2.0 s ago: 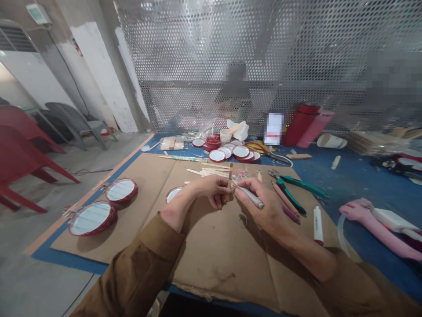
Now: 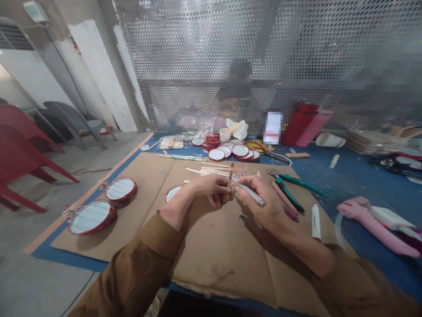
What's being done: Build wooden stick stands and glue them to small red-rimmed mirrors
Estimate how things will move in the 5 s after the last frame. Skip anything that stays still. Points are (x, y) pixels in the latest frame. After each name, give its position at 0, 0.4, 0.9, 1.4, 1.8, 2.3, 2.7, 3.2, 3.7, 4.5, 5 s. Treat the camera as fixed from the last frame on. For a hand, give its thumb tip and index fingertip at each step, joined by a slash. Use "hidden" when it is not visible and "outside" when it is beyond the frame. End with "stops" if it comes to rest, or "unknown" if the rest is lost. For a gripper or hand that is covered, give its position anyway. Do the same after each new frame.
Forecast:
right hand: (237, 188)/(237, 186) (239, 187)/(237, 185) (237, 191)/(234, 196) (236, 192)/(234, 197) (235, 191)/(233, 196) (235, 194)/(230, 197) stops

